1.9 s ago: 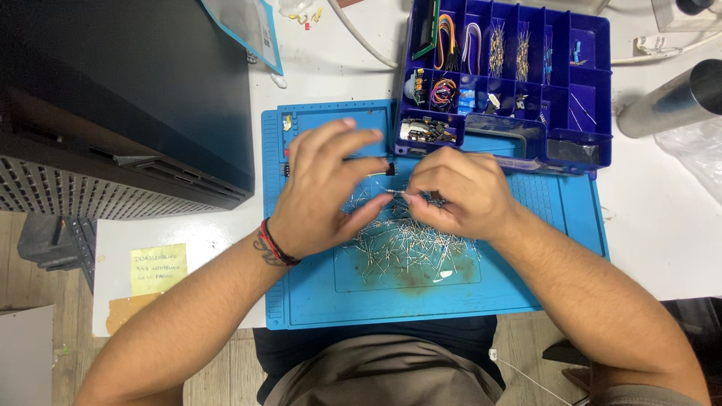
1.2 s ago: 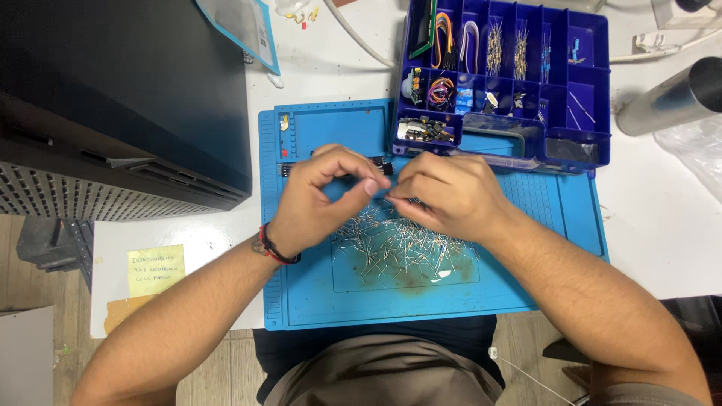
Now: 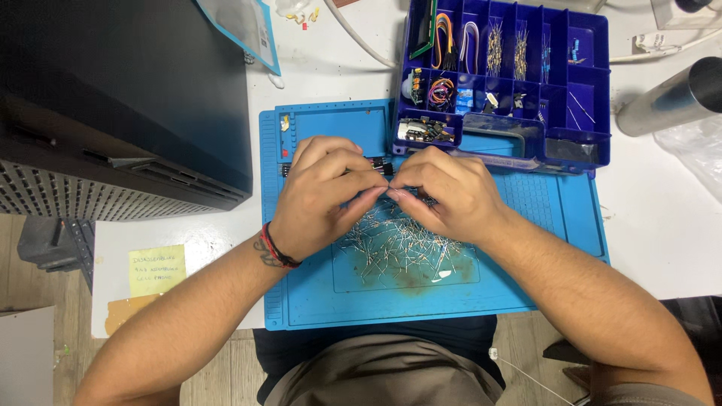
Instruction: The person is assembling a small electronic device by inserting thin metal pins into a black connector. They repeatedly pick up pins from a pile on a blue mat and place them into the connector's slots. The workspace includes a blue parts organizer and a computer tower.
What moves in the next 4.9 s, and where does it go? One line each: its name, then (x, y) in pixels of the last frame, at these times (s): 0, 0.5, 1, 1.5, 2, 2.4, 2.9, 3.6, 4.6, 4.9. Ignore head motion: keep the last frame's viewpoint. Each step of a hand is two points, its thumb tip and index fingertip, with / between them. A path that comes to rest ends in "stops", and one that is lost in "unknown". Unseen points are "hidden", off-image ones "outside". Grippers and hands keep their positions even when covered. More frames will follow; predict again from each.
left hand: (379, 184)/(383, 183) (381, 187)/(384, 184) (380, 183)/(385, 181) (382, 188)/(383, 186) (380, 183)/(387, 181) (377, 182)/(380, 178) (382, 184)/(381, 179) (376, 178)/(387, 172) (382, 191)/(387, 184) (387, 213)/(384, 192)
right hand: (390, 185)/(390, 184) (393, 188)/(395, 189) (397, 185)/(397, 187) (396, 185)/(393, 187) (399, 182)/(396, 185) (410, 177)/(408, 166) (383, 202)/(385, 155) (389, 191)/(394, 141) (516, 55)/(551, 42) (518, 77)/(541, 88)

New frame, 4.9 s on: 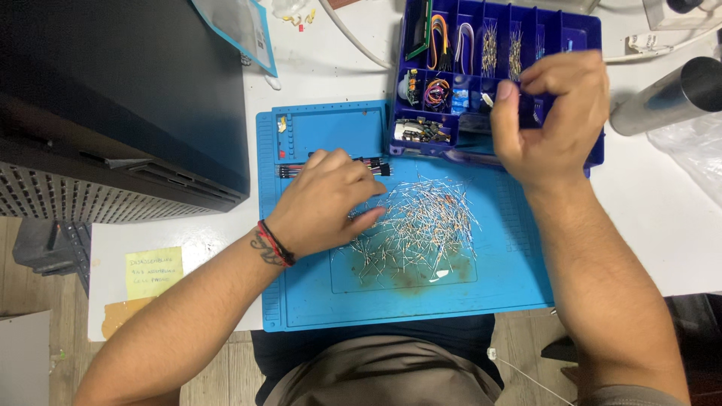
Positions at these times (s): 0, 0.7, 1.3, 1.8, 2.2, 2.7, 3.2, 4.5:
left hand: (384, 214)/(381, 193) (374, 209)/(369, 204) (369, 208)/(364, 204) (370, 204)/(366, 203) (369, 212)/(364, 205) (368, 196)/(361, 198) (379, 193)/(382, 186) (381, 192)/(384, 185)
right hand: (512, 79)/(535, 89) (436, 141)/(445, 145) (412, 171)/(417, 172) (409, 174)/(410, 175) (410, 176)/(411, 176) (402, 182)/(404, 176) (388, 193)/(385, 188) (394, 186)/(395, 188)

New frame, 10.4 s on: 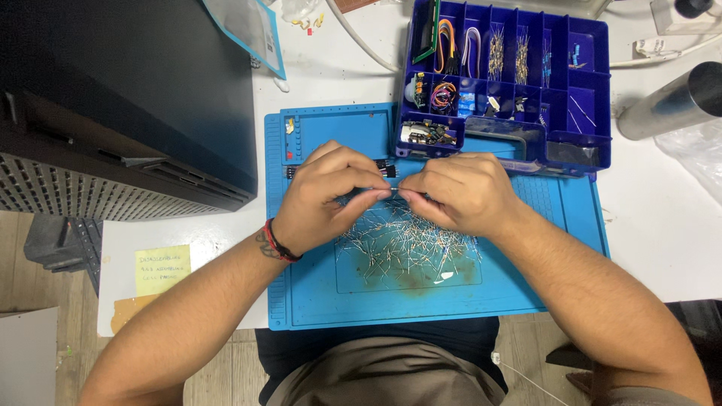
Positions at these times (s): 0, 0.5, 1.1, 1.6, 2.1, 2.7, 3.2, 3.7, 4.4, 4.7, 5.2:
left hand: (385, 190)/(390, 187) (384, 188)/(390, 188) (381, 186)/(386, 185) (378, 178)/(384, 177) (351, 146)/(350, 142) (368, 163)/(367, 162) (342, 141)/(345, 137) (338, 140)/(342, 135) (375, 184)/(385, 174) (392, 203)/(394, 179) (389, 200)/(391, 195)
right hand: (403, 189)/(403, 189) (403, 190)/(407, 192) (400, 199)/(404, 188) (412, 183)/(414, 188) (479, 111)/(488, 126) (514, 64)/(534, 71) (410, 156)/(432, 159) (353, 249)/(349, 213) (388, 193)/(383, 190) (391, 186)/(392, 182) (390, 191)/(390, 192)

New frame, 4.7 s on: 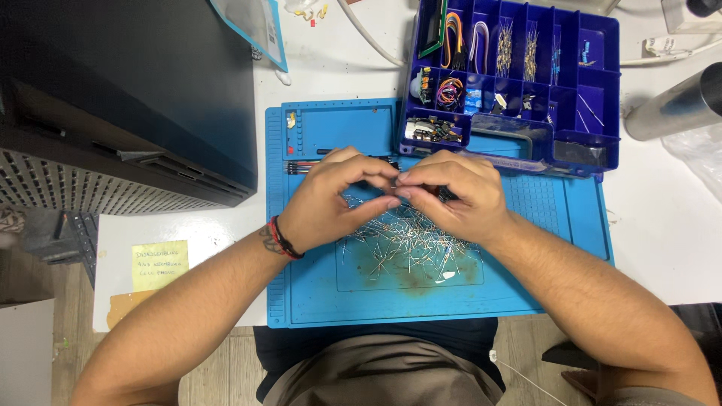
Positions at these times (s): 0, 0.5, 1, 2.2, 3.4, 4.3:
small resistor with wire leads: (396, 192) (392, 192) (394, 177) stops
left hand: (396, 201)/(398, 176) (393, 198)/(395, 192) (385, 179)/(390, 174) (383, 177)/(391, 172) (385, 181)/(388, 173) (384, 180)/(385, 177)
right hand: (396, 183)/(397, 180) (395, 189)/(395, 190) (404, 176)/(404, 167) (404, 174)/(400, 177) (399, 179)/(401, 179) (399, 179)/(406, 182)

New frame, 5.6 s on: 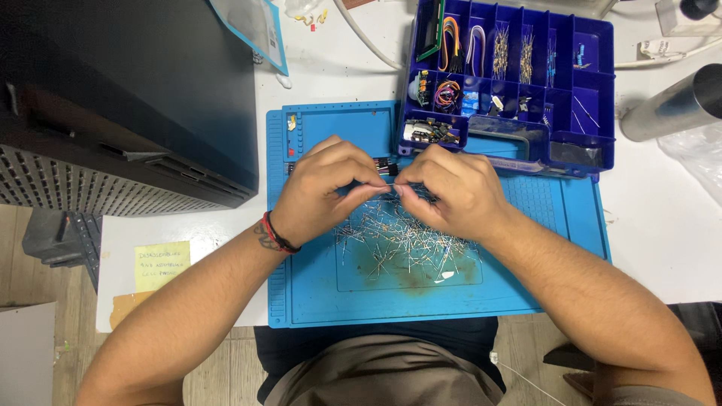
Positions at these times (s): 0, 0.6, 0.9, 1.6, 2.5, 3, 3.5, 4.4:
left hand: (385, 185)/(385, 185) (385, 184)/(392, 182) (382, 174)/(388, 155) (391, 189)/(390, 184) (368, 174)/(372, 169) (385, 193)/(386, 182) (382, 186)/(385, 180) (386, 188)/(389, 185)
right hand: (396, 182)/(400, 183) (398, 180)/(401, 181) (422, 147)/(417, 145) (541, 56)/(567, 27) (397, 184)/(405, 191) (399, 186)/(408, 192) (398, 186)/(399, 180) (397, 181)/(394, 184)

